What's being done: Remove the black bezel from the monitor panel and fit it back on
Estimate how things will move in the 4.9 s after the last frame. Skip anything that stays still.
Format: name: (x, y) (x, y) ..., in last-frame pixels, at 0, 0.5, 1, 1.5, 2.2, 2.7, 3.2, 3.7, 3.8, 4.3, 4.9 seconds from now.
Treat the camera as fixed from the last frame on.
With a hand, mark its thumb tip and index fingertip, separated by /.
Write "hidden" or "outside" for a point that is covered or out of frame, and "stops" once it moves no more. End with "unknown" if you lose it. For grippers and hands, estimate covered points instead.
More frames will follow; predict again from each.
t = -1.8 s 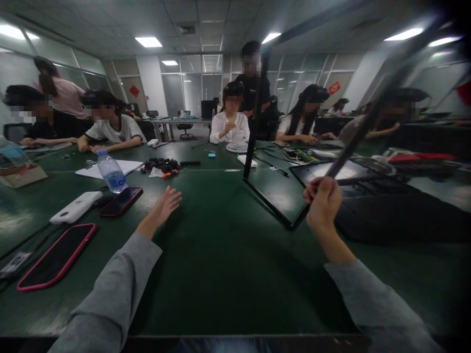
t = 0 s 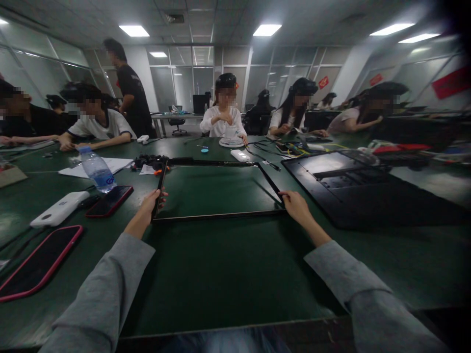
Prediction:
black monitor bezel: (219, 188) (216, 182) (215, 176) (220, 179) (226, 186) (230, 173) (222, 194) (206, 189) (213, 187) (239, 202) (251, 212)
left hand: (161, 191)/(165, 189) (161, 188)/(163, 188) (155, 185)/(159, 184) (158, 190)/(163, 194) (165, 193)/(164, 186) (147, 177)/(150, 184) (161, 185)/(159, 193) (159, 185)/(158, 197) (172, 186)/(168, 196) (217, 236)/(224, 230) (205, 267)/(227, 273)
right hand: (283, 196)/(279, 194) (278, 196)/(279, 192) (282, 187)/(280, 196) (285, 190)/(285, 185) (312, 180)/(297, 179) (314, 173)/(316, 168) (283, 194)/(282, 194) (281, 196)/(284, 192) (276, 196)/(276, 193) (267, 201)/(272, 200) (274, 207)/(275, 202)

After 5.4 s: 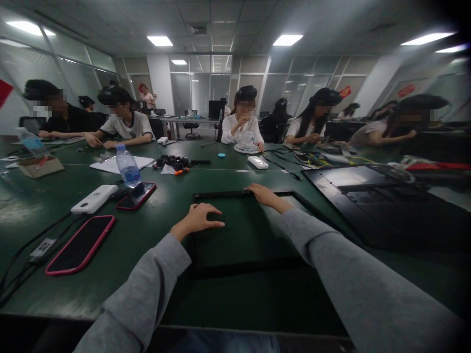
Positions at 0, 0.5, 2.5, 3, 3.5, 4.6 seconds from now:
black monitor bezel: (250, 226) (249, 223) (257, 191) (245, 170) (245, 151) (263, 175)
black monitor panel housing: (375, 204) (375, 204) (375, 204) (368, 209) (359, 216) (252, 187)
left hand: (223, 224)/(220, 214) (206, 203)/(205, 193) (217, 209)/(213, 207) (211, 197)/(207, 195) (206, 191)/(201, 189) (215, 206)/(210, 200)
right hand: (257, 194)/(245, 189) (293, 208)/(291, 197) (441, 235)/outside unknown

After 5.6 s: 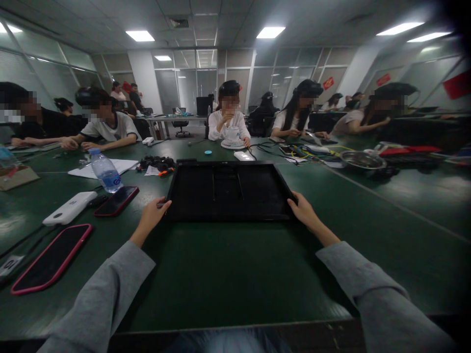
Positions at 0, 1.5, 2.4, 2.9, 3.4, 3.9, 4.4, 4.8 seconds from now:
right hand: (288, 199)/(286, 191) (289, 197)/(290, 190) (259, 204)/(254, 194) (262, 202)/(262, 186) (262, 203)/(259, 194) stops

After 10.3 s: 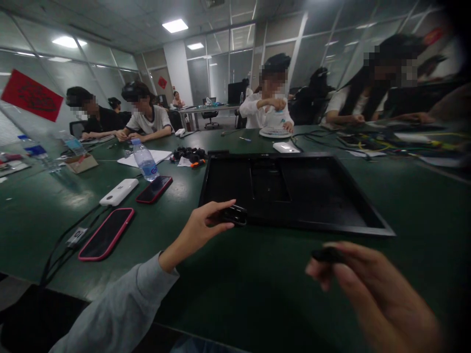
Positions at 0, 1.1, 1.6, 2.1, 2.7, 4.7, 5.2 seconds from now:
black monitor bezel: (278, 188) (278, 188) (278, 188) (278, 188) (274, 188) hidden (381, 158)
black monitor panel housing: (277, 189) (277, 189) (277, 189) (277, 189) (272, 189) hidden outside
small black earbud case: (234, 215) (192, 192) hidden hidden (129, 198) stops
left hand: (233, 228)/(234, 200) (195, 197)/(188, 188) unknown

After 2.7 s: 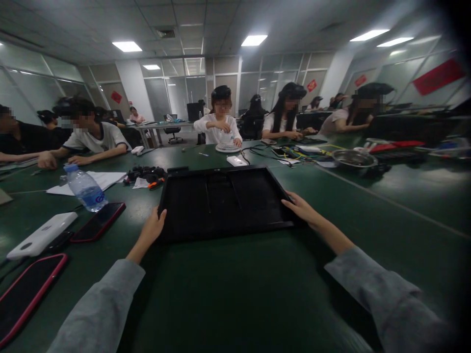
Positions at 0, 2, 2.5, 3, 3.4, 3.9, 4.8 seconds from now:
black monitor bezel: (224, 201) hidden (284, 172) (219, 191) (219, 202) (222, 202) (223, 199)
black monitor panel housing: (224, 202) hidden (348, 192) stops
left hand: (165, 209)/(162, 206) (165, 215)/(169, 213) (163, 210)/(159, 202) (159, 208)/(159, 208) (162, 212)/(162, 216) (164, 211)/(164, 216) (164, 210)/(163, 209)

